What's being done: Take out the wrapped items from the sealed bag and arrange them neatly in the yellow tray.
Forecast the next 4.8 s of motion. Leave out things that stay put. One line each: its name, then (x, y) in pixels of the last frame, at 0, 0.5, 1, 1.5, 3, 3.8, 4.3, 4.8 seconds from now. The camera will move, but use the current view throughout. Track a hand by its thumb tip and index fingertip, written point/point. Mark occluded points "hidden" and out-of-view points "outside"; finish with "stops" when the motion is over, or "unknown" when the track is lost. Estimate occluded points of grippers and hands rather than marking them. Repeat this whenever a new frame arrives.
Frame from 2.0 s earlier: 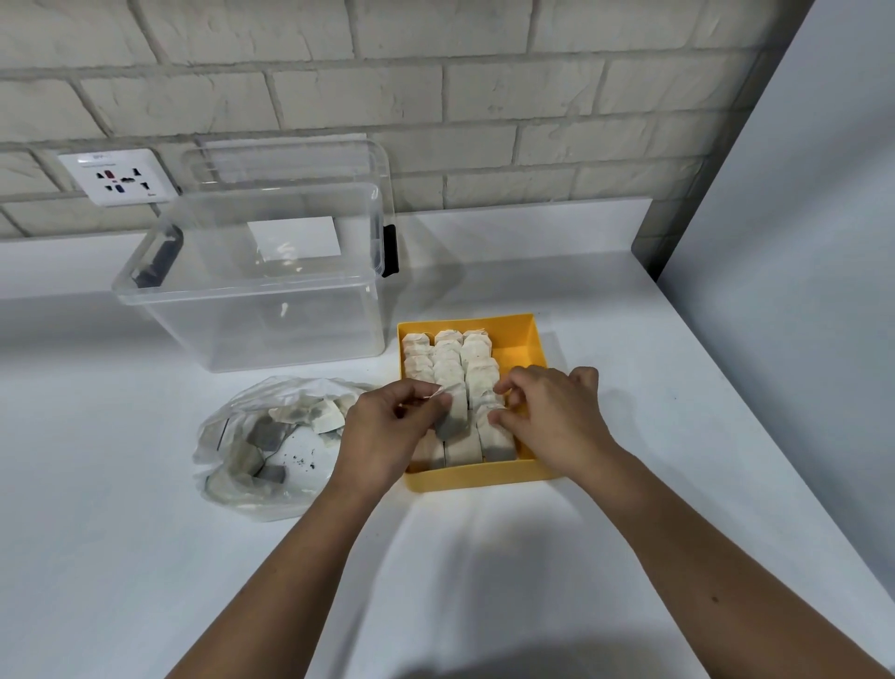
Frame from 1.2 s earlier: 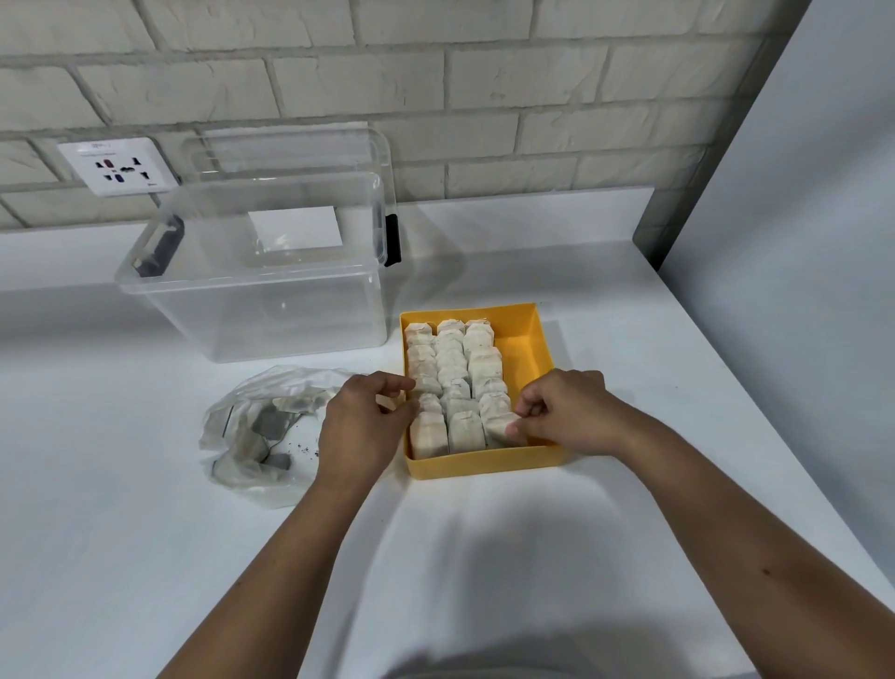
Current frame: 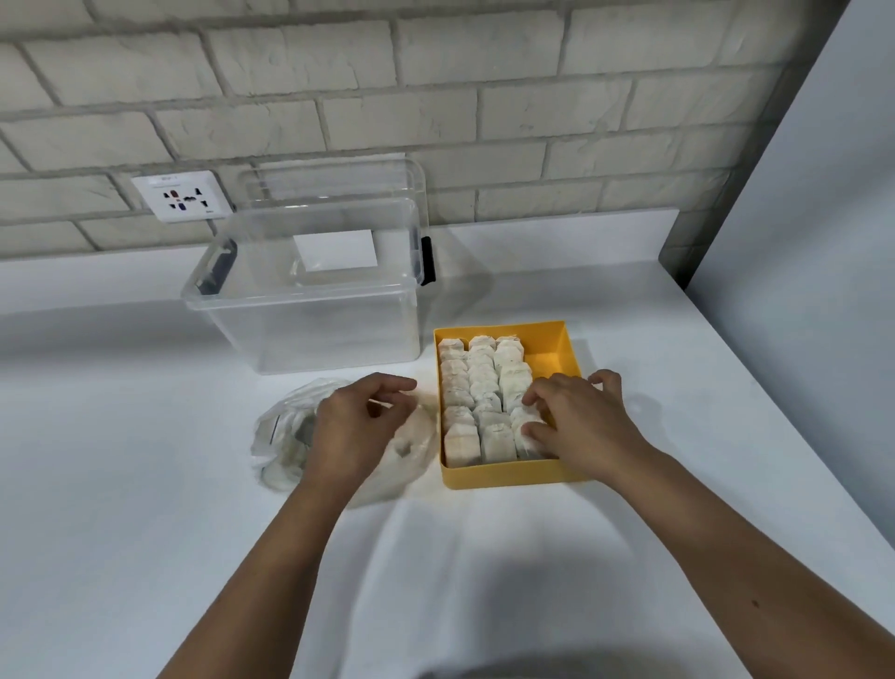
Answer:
clear plastic bag: (319, 440) (337, 449) (311, 442) (308, 449) (277, 455) stops
left hand: (406, 400)/(413, 386) (304, 433)/(315, 422) (256, 431)/(279, 377) (277, 447)/(291, 382) (288, 426)/(289, 441) (272, 423)/(291, 424) (288, 421)/(307, 447) (286, 421)/(300, 438)
right hand: (522, 413)/(523, 396) (356, 443)/(342, 435) (362, 438)/(357, 371) (353, 434)/(348, 380) (364, 425)/(360, 418) (341, 430)/(342, 437) (314, 453)/(317, 459) (375, 422)/(376, 408)

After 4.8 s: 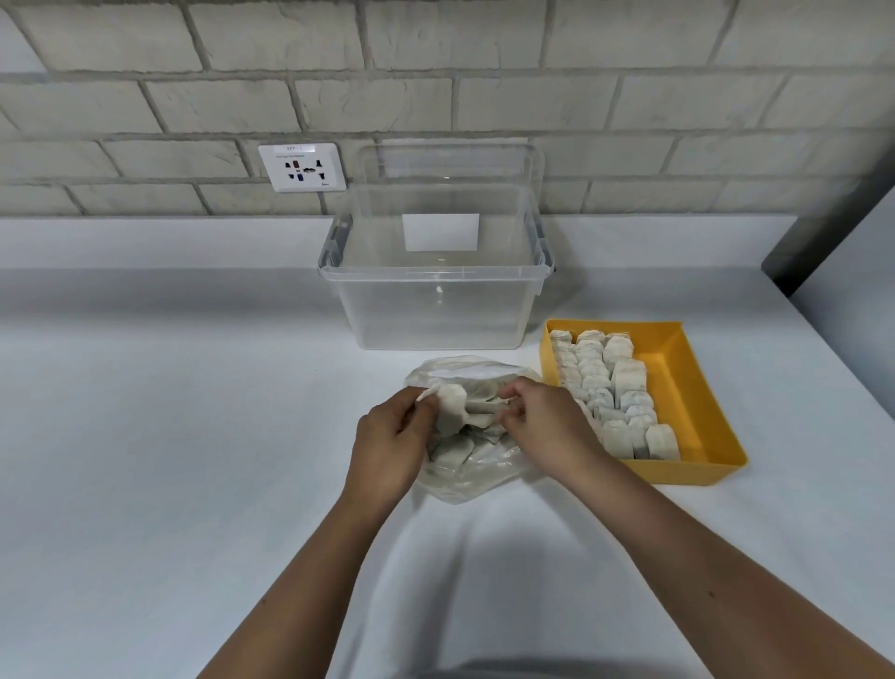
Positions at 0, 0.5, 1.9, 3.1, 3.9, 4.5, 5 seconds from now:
bunch of tea bags: (447, 407) (431, 416) (416, 399) (441, 395) (443, 382) (604, 400) (623, 400)
white tea bag: hidden hidden hidden (471, 409) (495, 405) (688, 407) (686, 356)
left hand: (434, 397)/(444, 415) (425, 400)/(427, 405) (409, 379)/(404, 407) (428, 379)/(434, 379) (420, 365)/(423, 388) (588, 374)/(580, 397) (603, 375)/(602, 395)
right hand: (502, 407)/(499, 393) (497, 401)/(499, 398) (485, 408)/(486, 405) (476, 398)/(479, 404) (503, 411)/(505, 410) (689, 403)/(695, 410) (693, 345)/(695, 347)

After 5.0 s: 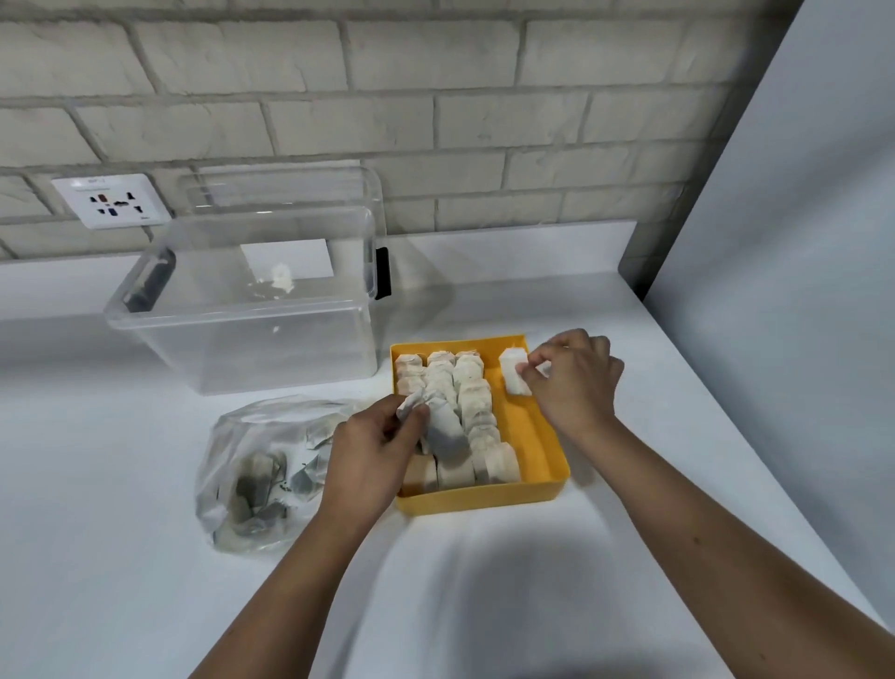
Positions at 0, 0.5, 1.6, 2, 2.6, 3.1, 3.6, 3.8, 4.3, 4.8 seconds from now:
bunch of tea bags: (442, 427) (449, 420) (453, 420) (459, 426) (458, 424) (441, 417) (446, 419) (456, 421) (459, 421) (459, 405)
white tea bag: hidden hidden (492, 432) (517, 410) (502, 370) (501, 361) (501, 361) (501, 361) hidden hidden
white tea bag: hidden hidden hidden hidden hidden (465, 426) (519, 398) (511, 393) (504, 374) (501, 364)
left hand: (419, 403)/(423, 424) (431, 401)/(432, 419) (464, 408)/(469, 410) (452, 407)/(456, 416) (449, 408)/(453, 415) (455, 408)/(458, 410) (443, 400)/(450, 399) (454, 405)/(460, 404) (459, 409)/(448, 419) (461, 407)/(459, 406)
right hand: (523, 359)/(530, 360) (506, 352)/(515, 358) (485, 413)/(488, 381) (511, 392)/(513, 390) (507, 351)/(512, 350) (460, 410)/(472, 403) (522, 386)/(529, 383) (511, 381)/(518, 376) (502, 356)/(515, 343) (485, 406)/(488, 408)

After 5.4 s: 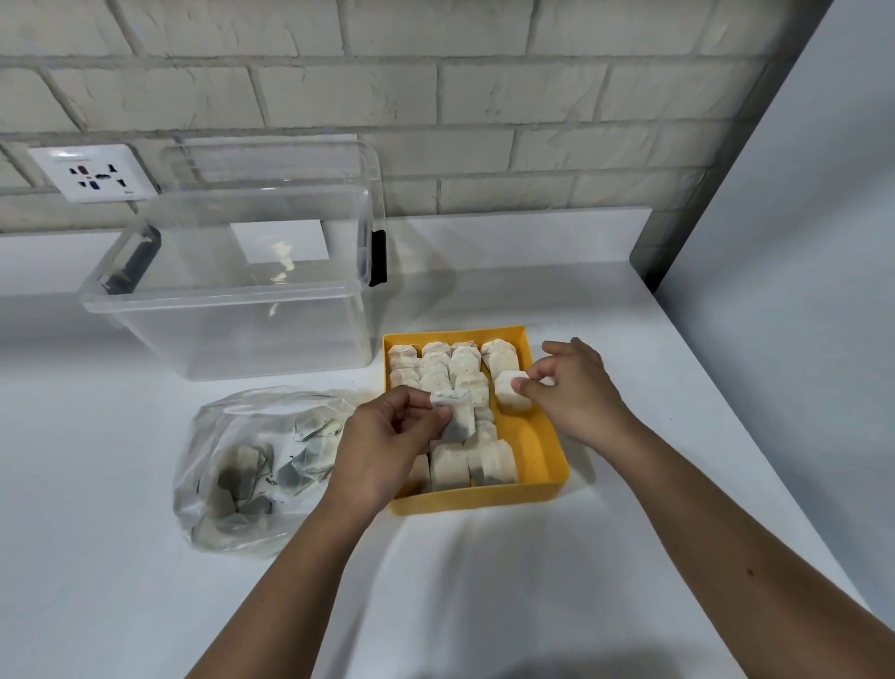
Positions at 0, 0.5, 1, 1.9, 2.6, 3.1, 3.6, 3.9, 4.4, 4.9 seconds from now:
clear plastic bag: (263, 468) (263, 468) (263, 468) (263, 468) (263, 468) (256, 482) (257, 494) (260, 491) (225, 511) (225, 511)
white tea bag: (454, 416) (449, 417) (464, 411) (513, 397) (517, 391) stops
bunch of tea bags: hidden hidden hidden hidden hidden hidden hidden hidden (203, 491) (233, 477)
left hand: (445, 409)/(439, 412) (438, 410)/(434, 411) (453, 399)/(454, 400) (428, 405)/(431, 404) (275, 451)/(286, 439) (230, 490)/(216, 433) (206, 513)/(206, 420) (211, 510)/(211, 422) (215, 499)/(219, 449) (209, 475)/(220, 476)
right hand: (515, 377)/(521, 378) (508, 360)/(515, 357) (463, 397)/(463, 386) (518, 376)/(523, 371) (370, 441)/(368, 425) (273, 493)/(259, 478) (248, 476)/(248, 448) (249, 476)/(259, 468) (236, 479)/(242, 472) (248, 456)/(261, 445)

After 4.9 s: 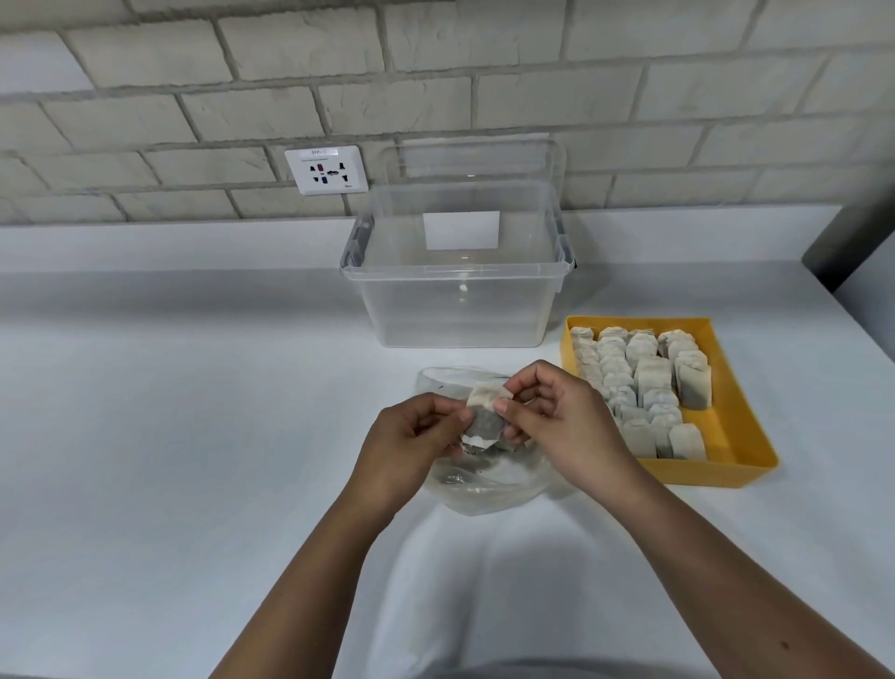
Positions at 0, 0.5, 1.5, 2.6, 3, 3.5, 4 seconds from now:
bunch of tea bags: (484, 419) (473, 414) (468, 425) (435, 409) (426, 401) (461, 410) (474, 414)
left hand: (467, 414)/(471, 418) (452, 408)/(475, 407) (448, 412)/(454, 413) (425, 398)/(429, 401) (411, 389)/(419, 392) (456, 396)/(464, 408) (472, 404)/(472, 405)
right hand: (497, 403)/(507, 395) (474, 435)/(476, 406) (499, 431)/(499, 426) (432, 458)/(452, 463) (485, 432)/(498, 432) (491, 414)/(503, 420) (478, 405)/(492, 416)

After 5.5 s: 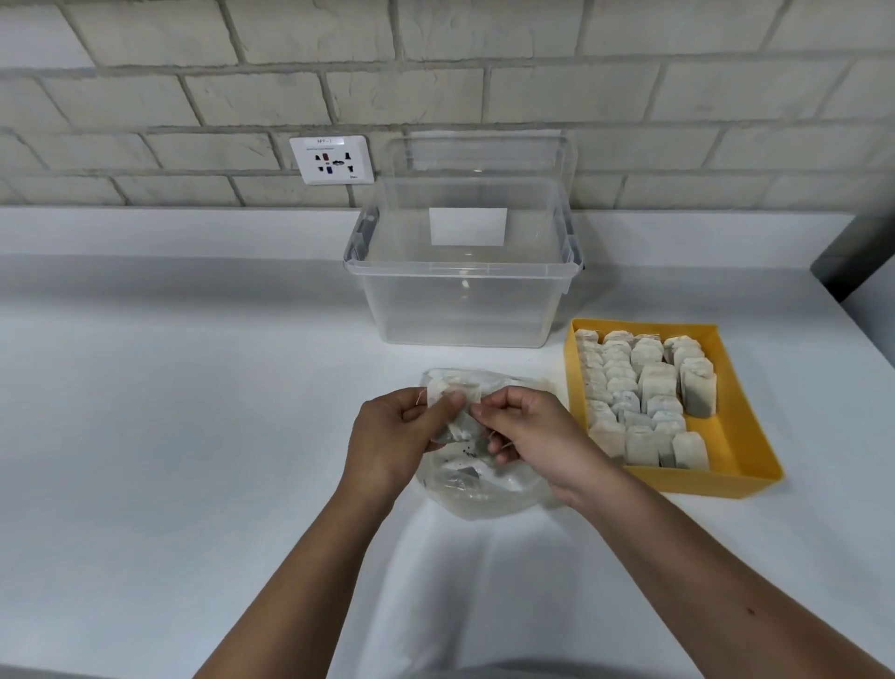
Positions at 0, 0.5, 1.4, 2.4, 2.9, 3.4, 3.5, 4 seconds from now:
bunch of tea bags: (454, 413) (444, 424) (505, 419) (661, 404) (656, 401) (670, 417) (667, 413) (658, 412)
white tea bag: hidden (463, 475) (575, 421) (712, 397) (721, 396) hidden hidden hidden
white tea bag: hidden hidden hidden hidden hidden (712, 413) (729, 419) (721, 420)
left hand: (457, 393)/(460, 413) (448, 408)/(440, 427) (500, 388)/(492, 415) (654, 376)/(636, 400) (646, 378)/(642, 393) (668, 391)/(668, 402) (662, 390)/(665, 400) (654, 386)/(655, 396)
right hand: (469, 406)/(472, 414) (464, 483)/(453, 457) (561, 409)/(566, 425) (707, 379)/(706, 376) (702, 368)/(706, 356) (711, 389)/(723, 389) (732, 397)/(742, 395) (715, 391)/(721, 385)

